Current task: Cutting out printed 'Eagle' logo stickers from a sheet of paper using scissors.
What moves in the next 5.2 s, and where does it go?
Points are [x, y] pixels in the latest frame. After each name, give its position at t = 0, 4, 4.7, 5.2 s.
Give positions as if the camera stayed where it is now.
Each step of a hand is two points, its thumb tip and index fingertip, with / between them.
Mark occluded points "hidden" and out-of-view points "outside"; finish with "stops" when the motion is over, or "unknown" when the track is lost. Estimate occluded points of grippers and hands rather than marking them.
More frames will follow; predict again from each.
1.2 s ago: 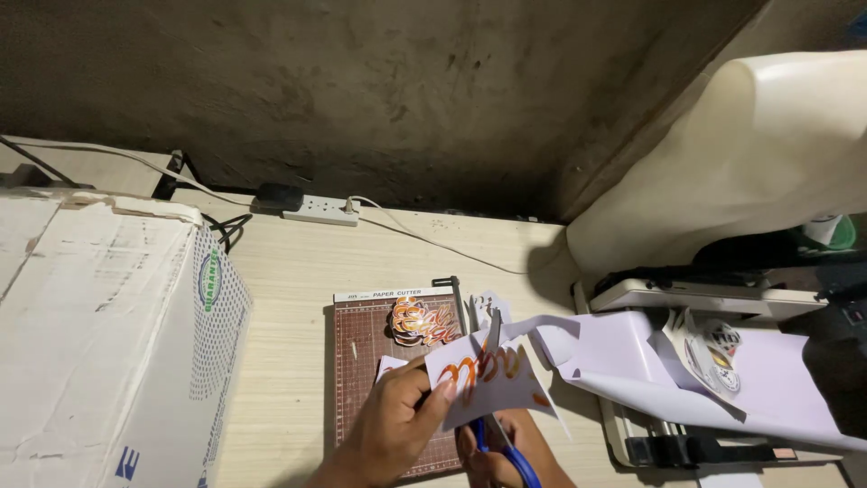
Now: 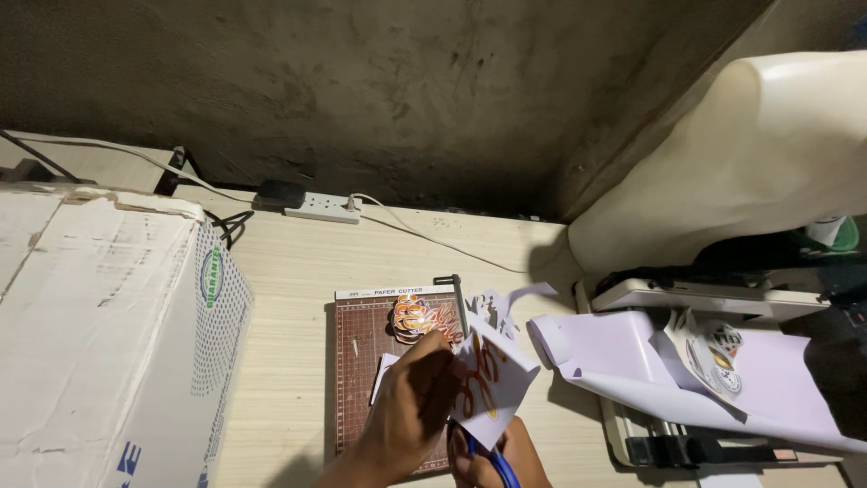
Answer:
blue-handled scissors: [481, 431] [506, 408] [506, 400] [503, 400]
paper piece with orange 'Eagle' logo: [489, 381] [458, 392] [452, 372] [444, 359]
left hand: [465, 370]/[443, 387] [454, 350]/[457, 350] [451, 362]/[440, 375] [442, 337]/[435, 370]
right hand: [467, 465]/[464, 442] [509, 455]/[496, 425] [507, 458]/[513, 456] [506, 455]/[511, 454]

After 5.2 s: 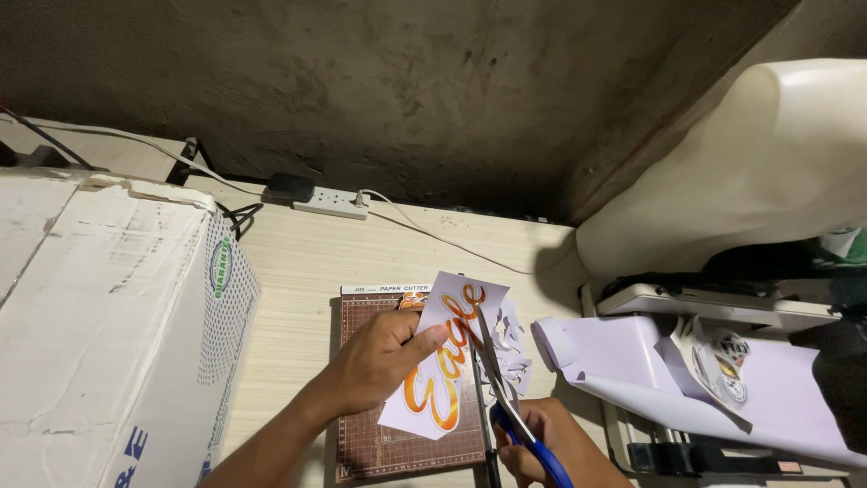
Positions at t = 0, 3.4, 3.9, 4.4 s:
blue-handled scissors: [503, 399] hidden hidden [504, 372]
paper piece with orange 'Eagle' logo: [444, 357] [514, 395] [513, 394] [493, 406]
left hand: [443, 334]/[435, 366] [467, 370]/[491, 363] [464, 371]/[485, 372] [457, 360]/[473, 364]

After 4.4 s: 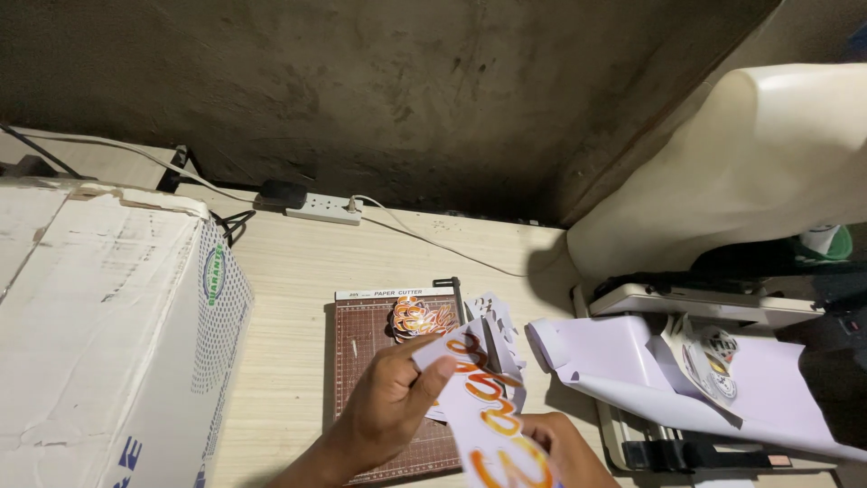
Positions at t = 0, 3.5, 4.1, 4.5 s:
blue-handled scissors: [499, 373] [497, 380] [507, 391] [514, 400]
paper piece with orange 'Eagle' logo: [488, 407] [502, 420] [489, 415] [477, 419]
left hand: [451, 362]/[467, 366] [457, 380]/[475, 397] [455, 358]/[458, 386] [455, 358]/[469, 387]

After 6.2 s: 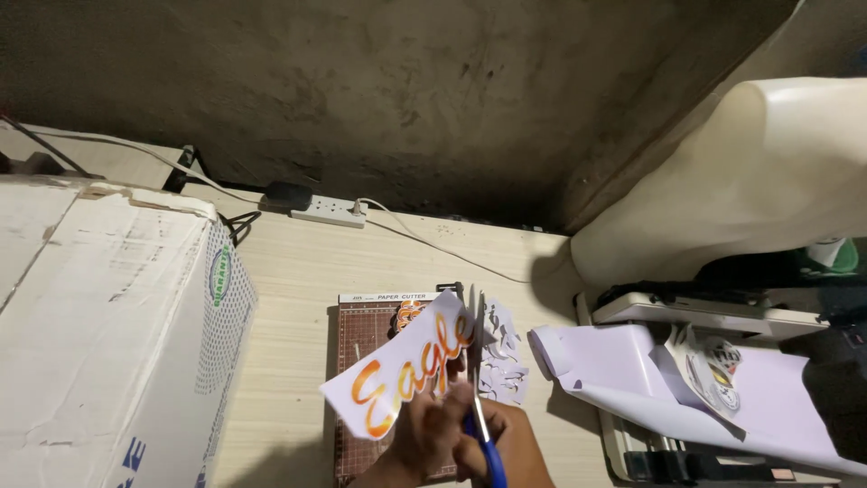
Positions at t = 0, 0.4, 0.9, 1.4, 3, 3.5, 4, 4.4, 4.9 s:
blue-handled scissors: [478, 403] [487, 395] [490, 394] [490, 392] hidden hidden [487, 415] [495, 414] [494, 414]
paper piece with orange 'Eagle' logo: [405, 370] [420, 353] [429, 342] [431, 345] [471, 314] [472, 317] [467, 311] [463, 306] [474, 328]
left hand: [463, 385]/[467, 367] [435, 347]/[448, 372] [435, 342]/[443, 367] [441, 343]/[450, 366] [474, 289]/[459, 309] [476, 293]/[460, 317] [465, 292]/[458, 320] [450, 298]/[450, 297] [462, 324]/[464, 334]
right hand: [456, 443]/[460, 443] [467, 433]/[465, 426] [476, 438]/[480, 428] [475, 435]/[476, 428] unknown

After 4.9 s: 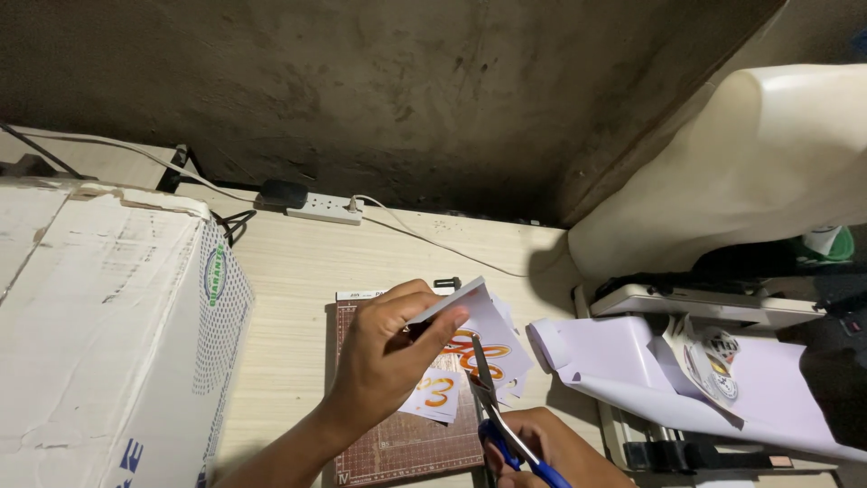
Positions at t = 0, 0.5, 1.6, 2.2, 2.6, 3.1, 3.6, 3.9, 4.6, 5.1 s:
blue-handled scissors: [494, 410] [493, 410] [508, 397] [504, 401] [502, 403] [501, 405] [506, 407] [510, 402] [525, 402] [543, 408]
paper piece with orange 'Eagle' logo: [471, 325] [473, 327] [434, 352] [436, 390] [456, 401] [459, 412] [457, 420] [454, 419] [442, 428] [432, 438]
left hand: [459, 321]/[462, 331] [459, 321]/[459, 329] [467, 397]/[469, 385] [452, 348]/[445, 367] [459, 352]/[422, 383] [458, 364]/[428, 388] [457, 368]/[419, 390] [459, 367]/[428, 388] [454, 374]/[412, 392] [451, 383]/[412, 399]

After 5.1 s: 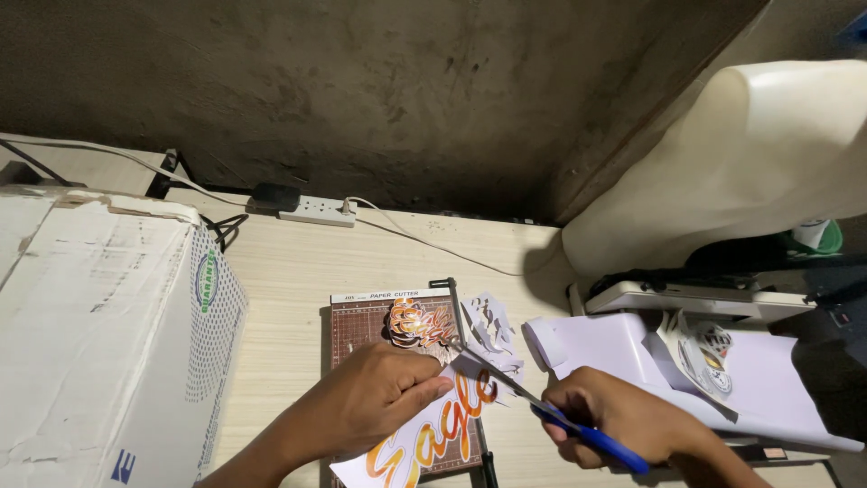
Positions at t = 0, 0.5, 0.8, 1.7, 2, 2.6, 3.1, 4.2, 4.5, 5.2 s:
blue-handled scissors: [536, 404] [496, 365] [477, 397] [482, 400] [484, 402] [475, 404] [470, 405] [471, 404] [472, 406] [480, 403]
paper piece with orange 'Eagle' logo: [427, 435] [419, 301] [422, 330] [438, 294] [455, 294] [470, 296] [480, 297] [492, 328] [497, 350] [498, 356]
left hand: [445, 380]/[407, 397] [474, 373]/[468, 328] [430, 334]/[447, 352] [447, 326]/[456, 327] [454, 328]/[458, 335] [456, 351]/[447, 361] [448, 342]/[441, 362] [444, 352]/[451, 354] [451, 351]/[444, 367] [454, 356]/[451, 375]
right hand: [580, 468]/[570, 444] [480, 414]/[482, 413] [461, 435]/[460, 430] [482, 455]/[489, 449] [488, 462]/[497, 455] [470, 462]/[475, 462] [462, 460]/[463, 448] [471, 467]/[480, 464] [467, 465]/[475, 454] [484, 456]/[499, 457]

